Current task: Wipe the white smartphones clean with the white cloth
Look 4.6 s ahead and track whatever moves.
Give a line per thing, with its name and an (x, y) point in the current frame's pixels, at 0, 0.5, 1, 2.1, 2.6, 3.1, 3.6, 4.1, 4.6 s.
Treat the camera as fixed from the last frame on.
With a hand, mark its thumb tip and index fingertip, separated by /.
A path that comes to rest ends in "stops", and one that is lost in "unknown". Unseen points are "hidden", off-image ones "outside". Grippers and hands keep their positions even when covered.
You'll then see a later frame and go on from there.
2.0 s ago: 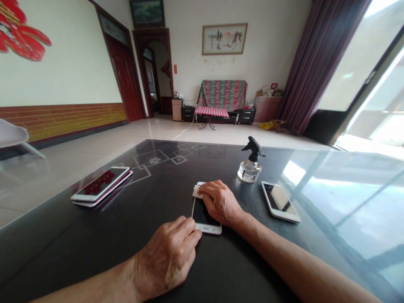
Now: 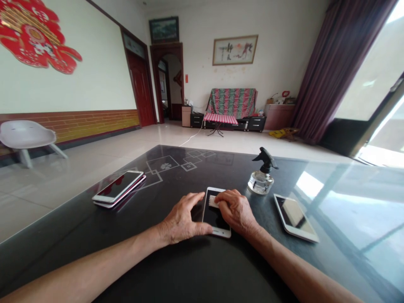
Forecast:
small white cloth: (213, 201) (212, 202) (210, 195) (207, 204) (208, 202) (208, 203) (211, 222) (212, 192) (214, 196)
left hand: (209, 227)/(208, 193) (203, 193)/(215, 183) (202, 194)/(212, 182) (202, 193)/(213, 183) (202, 192)/(213, 183) (205, 191)/(212, 184) stops
right hand: (223, 201)/(216, 204) (222, 204)/(213, 206) (217, 198)/(209, 199) (218, 206)/(208, 208) (218, 207)/(209, 208) (217, 205)/(209, 207) (224, 228)/(211, 229) (222, 195)/(212, 196) (225, 197)/(215, 198)

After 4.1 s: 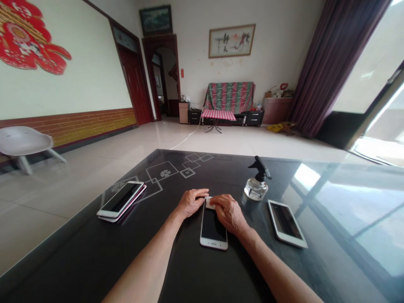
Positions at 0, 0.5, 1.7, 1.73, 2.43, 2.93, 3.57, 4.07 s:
small white cloth: (210, 203) (212, 206) (213, 212) (213, 211) (210, 217) (209, 220) (209, 207) (205, 223)
right hand: (220, 205)/(210, 206) (222, 207)/(213, 209) (222, 215)/(212, 216) (221, 213)/(211, 214) (219, 220)/(210, 221) (219, 225)/(210, 226) (218, 211)/(210, 211) (211, 229)/(206, 232)

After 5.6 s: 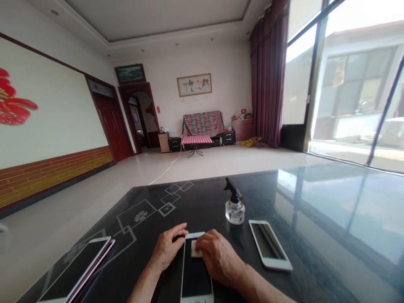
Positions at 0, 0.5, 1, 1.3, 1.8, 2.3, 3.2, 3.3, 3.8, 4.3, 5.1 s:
small white cloth: (196, 248) (192, 235) (203, 245) (205, 282) (184, 302) (196, 295) (188, 239) (196, 229) (205, 237) (211, 264) (201, 251)
white smartphone with black screen: (196, 267) (196, 267) (196, 267) (196, 267) (196, 267) (208, 261) (209, 264) (211, 265) (209, 273) (207, 275) (207, 275)
left hand: (183, 238)/(187, 225) (184, 238)/(186, 224) (182, 238)/(188, 224) (182, 238)/(187, 224) (182, 238)/(187, 224) (182, 240)/(187, 225) (178, 234)/(184, 218) (180, 236)/(185, 219) (185, 244)/(192, 227) (185, 259)/(195, 238) (184, 258)/(192, 231)
right hand: (205, 251)/(197, 256) (200, 235)/(194, 238) (212, 252)/(205, 255) (217, 296)/(212, 300) outside outside (195, 238)/(189, 240) (203, 229)/(195, 231) (210, 238)/(207, 243) (221, 280)/(206, 278) (211, 256)/(201, 258)

